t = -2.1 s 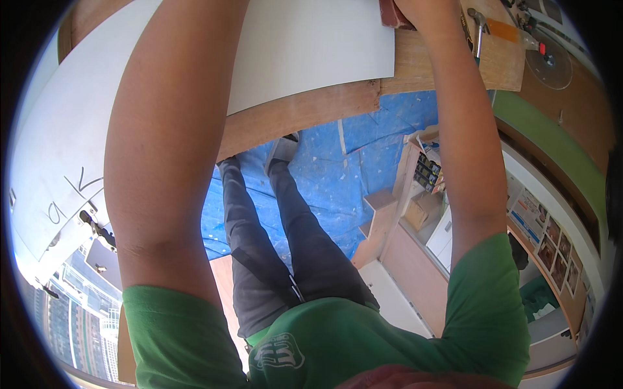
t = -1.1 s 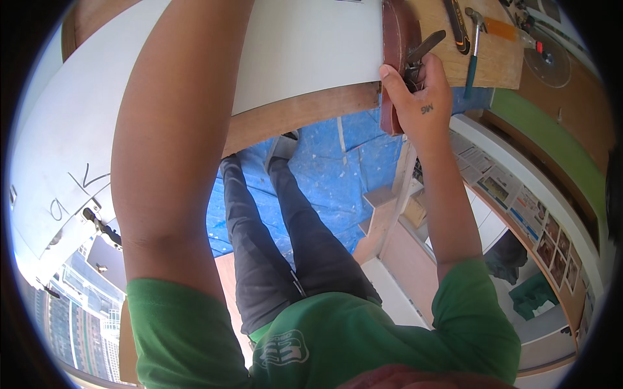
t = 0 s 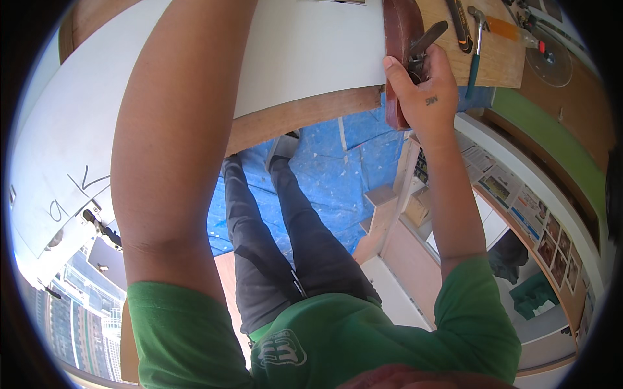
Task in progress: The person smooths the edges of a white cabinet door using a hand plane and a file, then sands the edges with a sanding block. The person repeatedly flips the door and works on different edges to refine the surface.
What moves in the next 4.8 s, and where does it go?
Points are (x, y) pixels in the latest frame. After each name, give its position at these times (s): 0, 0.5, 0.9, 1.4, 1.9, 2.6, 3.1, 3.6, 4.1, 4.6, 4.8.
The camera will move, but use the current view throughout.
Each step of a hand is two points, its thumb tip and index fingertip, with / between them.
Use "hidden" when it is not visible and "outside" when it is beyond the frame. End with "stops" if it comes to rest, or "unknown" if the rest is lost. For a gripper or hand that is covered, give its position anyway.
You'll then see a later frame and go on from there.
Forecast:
reddish-brown wooden hand plane: (403, 51) (407, 112) (422, 148) (386, 175) (366, 208) (320, 195) (277, 185) (332, 197) (378, 133) (395, 62) (395, 60)
white cabinet door marked "a k c": (251, 63) (253, 63) (205, 59) (205, 59) (205, 59) (205, 59) (205, 59) (205, 59) (205, 59) (217, 61) (229, 57)
right hand: (386, 63)/(407, 52) (394, 117)/(410, 105) (424, 156)/(422, 136) (396, 178)/(381, 164) (368, 208)/(352, 202) (365, 174)/(363, 181) (340, 135)/(347, 133) (347, 243)/(330, 202) (372, 197)/(379, 156) (376, 102)/(397, 87) (372, 101)/(402, 82)

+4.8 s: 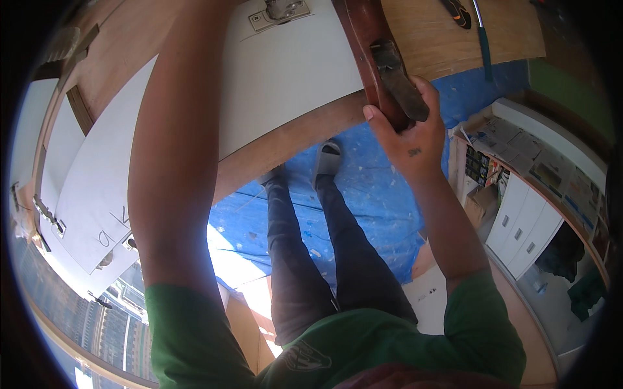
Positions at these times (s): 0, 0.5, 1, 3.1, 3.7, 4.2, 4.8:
reddish-brown wooden hand plane: (380, 60) (373, 53) (377, 62) outside (383, 67) (374, 46) (356, 5)
white cabinet door marked "a k c": (234, 97) (227, 106) (227, 109) (238, 126) (236, 120) (239, 122) (243, 119)
right hand: (367, 111)/(395, 82) (365, 95)/(385, 71) (371, 107)/(388, 80) (331, 15)/(357, 4) (377, 109)/(393, 75) (370, 86)/(386, 56) (353, 40)/(369, 24)

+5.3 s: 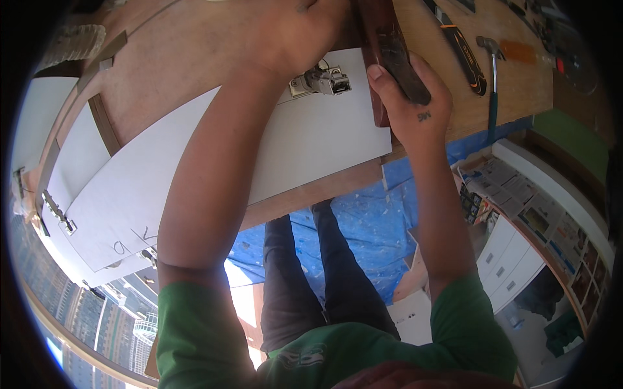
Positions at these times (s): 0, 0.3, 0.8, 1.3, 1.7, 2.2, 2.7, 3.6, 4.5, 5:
reddish-brown wooden hand plane: (386, 49) (420, 45) (427, 60) (426, 48) (427, 60) (427, 60) (427, 60) (441, 231) (314, 326) (436, 237)
white cabinet door marked "a k c": (265, 156) (264, 150) (258, 149) (236, 160) (232, 166) (244, 157) (249, 150) (189, 166) stops
left hand: outside/(335, 27) (325, 1)/(331, 24) (359, 48)/(370, 44) (344, 52)/(359, 46) (345, 53)/(358, 44) (361, 48)/(361, 46) (350, 50)/(351, 41) (413, 218)/(420, 175) (262, 280)/(260, 269) (390, 233)/(388, 218)
right hand: (372, 65)/(386, 60) (410, 61)/(417, 60) (415, 84)/(428, 78) (412, 60)/(431, 50) (398, 114)/(405, 105) (378, 79)/(378, 87) (412, 84)/(443, 70) (461, 234)/(394, 259) (386, 326)/(346, 300) (431, 250)/(436, 198)

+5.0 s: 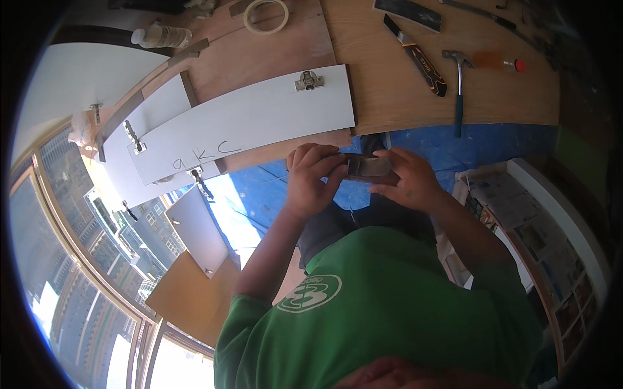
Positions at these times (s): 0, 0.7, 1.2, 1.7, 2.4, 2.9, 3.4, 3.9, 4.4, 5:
reddish-brown wooden hand plane: (358, 167) (412, 106) (410, 25) (338, 5) outside outside stops
white cabinet door marked "a k c": (238, 122) (238, 122) (238, 122) (238, 122) (238, 122) (242, 122) (244, 133) (256, 145) stops
left hand: (339, 167)/(336, 156) (315, 213)/(308, 214) (328, 211)/(323, 206) (344, 217)/(338, 213) (360, 193)/(351, 185) (313, 89)/(290, 88) (304, 94)/(292, 100) (328, 128)/(317, 128) (324, 175)/(308, 163) (357, 224)/(350, 218)
right hand: (372, 192)/(376, 155) (427, 118)/(423, 119) (418, 39)/(418, 27) (352, 16)/outside (373, 1)/outside (460, 103)/(464, 106) (454, 102)/(456, 104) (464, 106)/(464, 109) (505, 25)/(503, 15) (512, 27)/(516, 24)

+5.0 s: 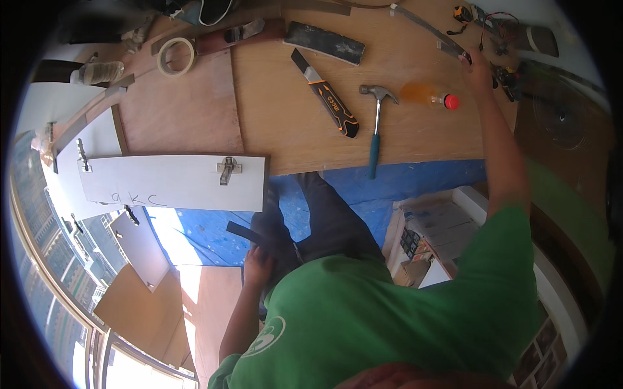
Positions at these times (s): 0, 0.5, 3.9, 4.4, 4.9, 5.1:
white cabinet door marked "a k c": (170, 182) (170, 182) hidden hidden hidden (203, 169)
long metal file with black handle: (448, 42) (416, 179) (287, 210) (279, 210) (284, 210) (277, 200)
left hand: (270, 254)/(265, 248) (282, 224)/(285, 222) unknown
right hand: (461, 55)/(468, 51) (426, 188)/(415, 197) (302, 214)/(291, 205) (294, 213)/(282, 204) (298, 214)/(287, 205) (292, 207)/(280, 198)

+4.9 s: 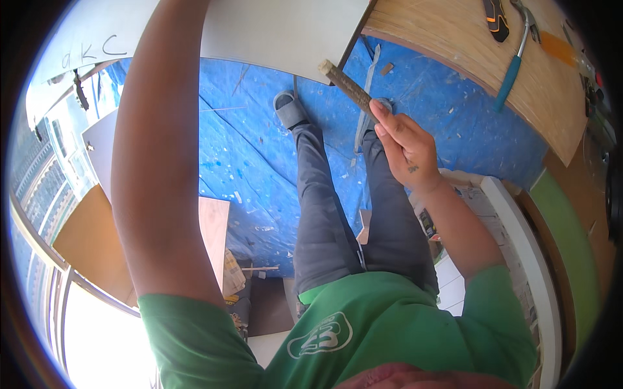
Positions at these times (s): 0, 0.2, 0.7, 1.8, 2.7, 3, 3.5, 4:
long metal file with black handle: (364, 101) (353, 81) (347, 60) (345, 99) (362, 84) (355, 62) (355, 63) (360, 84)
right hand: (374, 124)/(370, 95) (366, 109)/(361, 79) (364, 97)/(357, 63) (361, 121)/(354, 89) (372, 111)/(372, 73) (367, 97)/(364, 59) (364, 101)/(362, 61) (369, 112)/(369, 77)

